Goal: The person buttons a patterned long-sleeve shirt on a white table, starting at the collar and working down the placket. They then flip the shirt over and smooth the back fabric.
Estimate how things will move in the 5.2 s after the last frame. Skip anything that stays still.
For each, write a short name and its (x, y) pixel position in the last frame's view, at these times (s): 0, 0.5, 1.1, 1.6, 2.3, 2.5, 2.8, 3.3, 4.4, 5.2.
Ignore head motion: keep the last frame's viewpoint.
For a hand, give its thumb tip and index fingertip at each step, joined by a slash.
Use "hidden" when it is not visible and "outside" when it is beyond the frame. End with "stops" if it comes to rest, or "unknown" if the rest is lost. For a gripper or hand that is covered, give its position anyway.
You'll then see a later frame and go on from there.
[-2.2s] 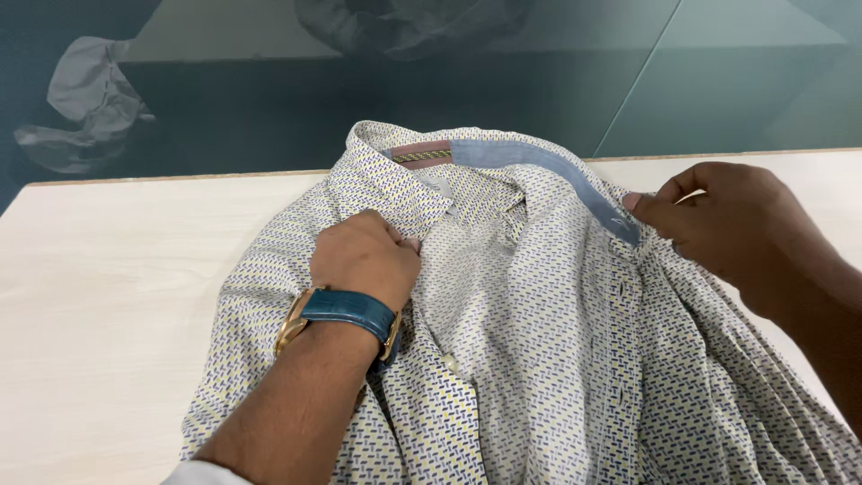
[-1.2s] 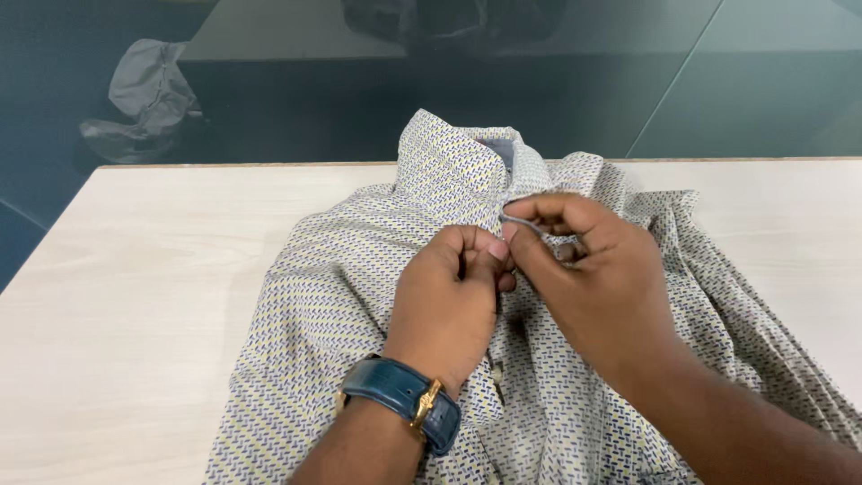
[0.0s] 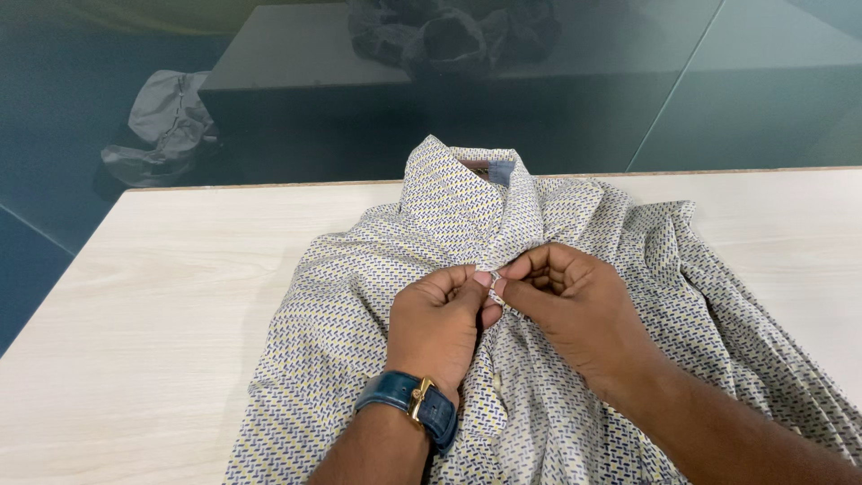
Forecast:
left hand: (487, 275)/(497, 276) (486, 279)/(490, 277) (491, 282)/(486, 263) (489, 279)/(487, 265) (481, 273)/(479, 274) (478, 272)/(476, 270) (480, 272)/(478, 267) (489, 300)/(481, 301) (474, 314)/(455, 318) (511, 319)/(503, 308)
right hand: (503, 284)/(508, 283) (507, 292)/(522, 277) (509, 281)/(521, 272) (513, 283)/(528, 267) (495, 286)/(486, 271) (493, 288)/(492, 270) (494, 286)/(503, 270) (548, 298)/(569, 306) (545, 302)/(557, 314) (525, 315)/(525, 311)

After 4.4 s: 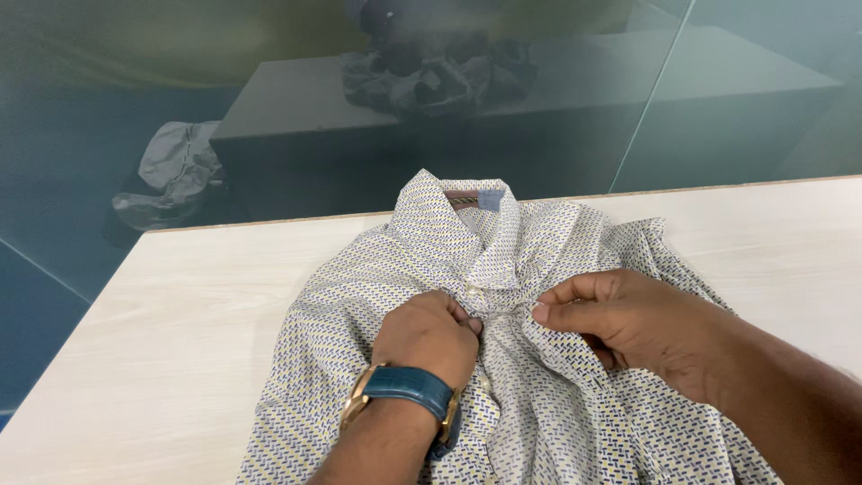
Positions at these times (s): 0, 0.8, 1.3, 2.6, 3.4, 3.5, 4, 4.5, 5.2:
patterned long-sleeve shirt: (509, 393) (512, 391) (511, 391) (510, 391) (512, 391) (512, 391) (511, 389) (506, 393) (504, 411)
left hand: (470, 323)/(453, 328) (503, 324)/(497, 315) (504, 335)/(493, 326) (502, 329)/(489, 319) (494, 334)/(488, 320) (491, 333)/(486, 318) (491, 334)/(485, 324) (484, 336)/(477, 330) (473, 425)/(466, 418)
right hand: (535, 308)/(548, 321) (516, 321)/(517, 318) (516, 329)/(513, 334) (507, 331)/(506, 338) (513, 327)/(507, 335) (514, 326)/(508, 332) (507, 332)/(501, 326) (522, 310)/(515, 328) (565, 415)/(575, 415)

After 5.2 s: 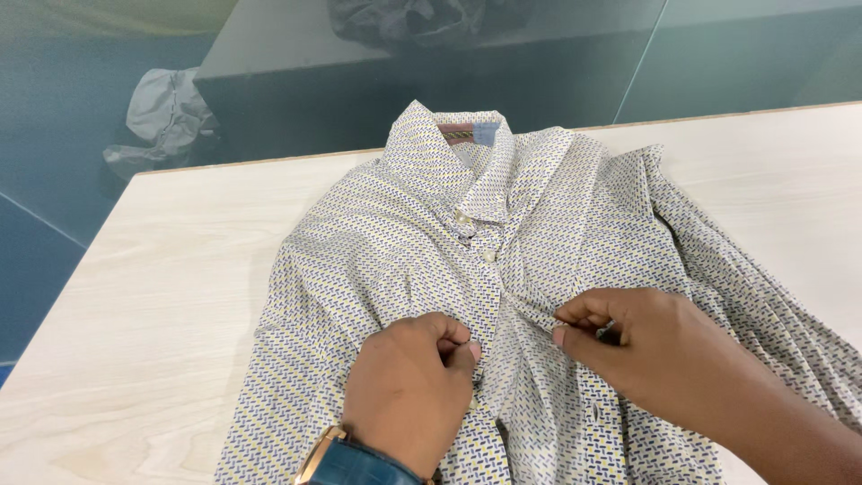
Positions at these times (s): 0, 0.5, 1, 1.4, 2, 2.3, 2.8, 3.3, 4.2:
left hand: (471, 352)/(465, 347) (486, 317)/(490, 329) (501, 303)/(501, 311) (500, 310)/(502, 315) (512, 307)/(510, 322) (511, 313)/(506, 321) (506, 317)/(502, 333) (503, 318)/(508, 329) (508, 423)/(494, 422)
right hand: (560, 342)/(570, 343) (554, 306)/(553, 321) (525, 319)/(525, 317) (540, 302)/(529, 318) (529, 321)/(522, 322) (514, 321)/(518, 330) (515, 319)/(511, 326) (511, 318)/(511, 329) (568, 426)/(616, 438)

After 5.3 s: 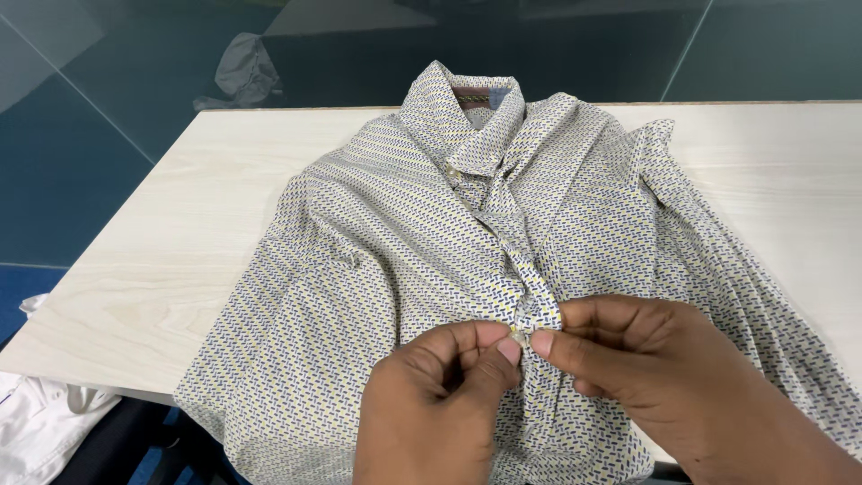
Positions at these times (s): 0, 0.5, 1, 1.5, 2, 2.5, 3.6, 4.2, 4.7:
left hand: (511, 345)/(514, 342) (521, 338)/(524, 334) (514, 336)/(518, 335) (521, 338)/(523, 333) (524, 341)/(520, 334) (519, 333)/(517, 328) (523, 340)/(513, 334) (509, 326)/(470, 314) (490, 315)/(470, 313)
right hand: (554, 348)/(562, 359) (552, 347)/(558, 351) (569, 331)/(550, 335) (556, 338)/(549, 343) (552, 354)/(556, 350) (573, 332)/(553, 331) (530, 353)/(530, 355) (534, 341)/(532, 345) (524, 348)/(515, 349)

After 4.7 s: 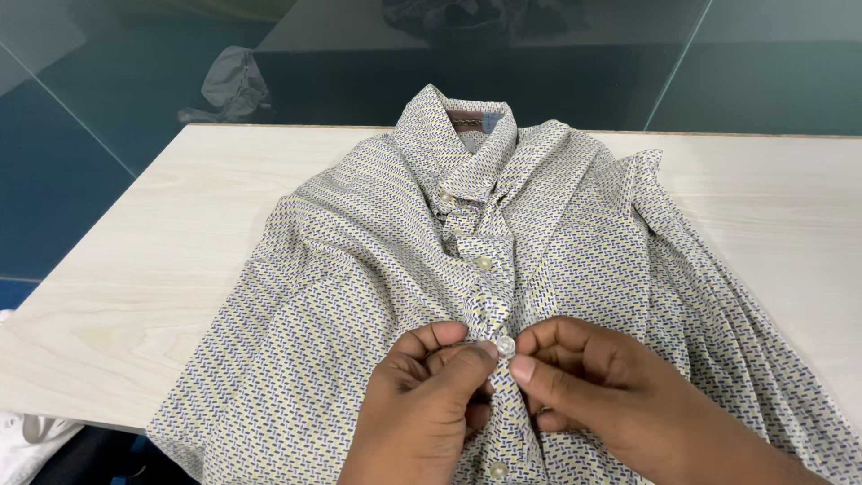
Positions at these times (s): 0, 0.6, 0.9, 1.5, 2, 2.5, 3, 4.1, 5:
patterned long-sleeve shirt: (480, 304) (458, 300) (464, 295) (467, 280) (456, 282) (455, 282) (461, 286) (464, 287) (472, 287)
left hand: (487, 339)/(466, 336) (429, 183)/(415, 189) (456, 276)/(449, 266) (477, 317)/(476, 327) (477, 321)/(485, 333) (483, 323)/(490, 332) (495, 332)/(498, 335) (497, 330)/(488, 357) (487, 337)/(467, 340)
right hand: (520, 373)/(511, 374) (510, 237)/(515, 245) (530, 273)/(543, 289) (570, 319)/(584, 330) (540, 358)/(551, 365) (532, 338)/(547, 351) (536, 346)/(552, 359) (504, 354)/(510, 352) (489, 357)/(499, 374)

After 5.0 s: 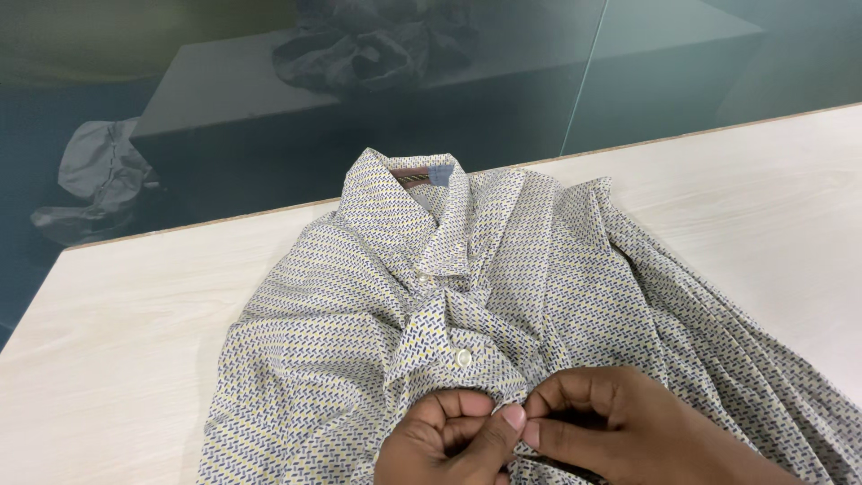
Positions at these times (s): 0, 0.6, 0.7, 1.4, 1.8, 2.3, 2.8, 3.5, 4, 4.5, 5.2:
patterned long-sleeve shirt: (478, 353) (477, 353) (477, 353) (477, 353) (476, 350) (476, 352) (481, 343) (480, 373) (493, 386) (493, 395) (489, 407)
left hand: (512, 403)/(488, 411) (507, 405)/(484, 407) (509, 405)/(483, 406) (504, 404)/(490, 411) (534, 426)/(502, 418) (506, 439)/(491, 418) (471, 280)/(457, 260) (502, 368)/(438, 355) outside outside outside/(504, 484)
right hand: (527, 429)/(537, 441) (528, 423)/(529, 425) (525, 424)/(527, 423) (524, 442)/(529, 434) (531, 416)/(539, 425) (526, 455)/(537, 445) (502, 318)/(493, 296) (539, 389)/(539, 354) (567, 349)/(569, 338) (624, 424)/(616, 382) (701, 424)/(717, 440)

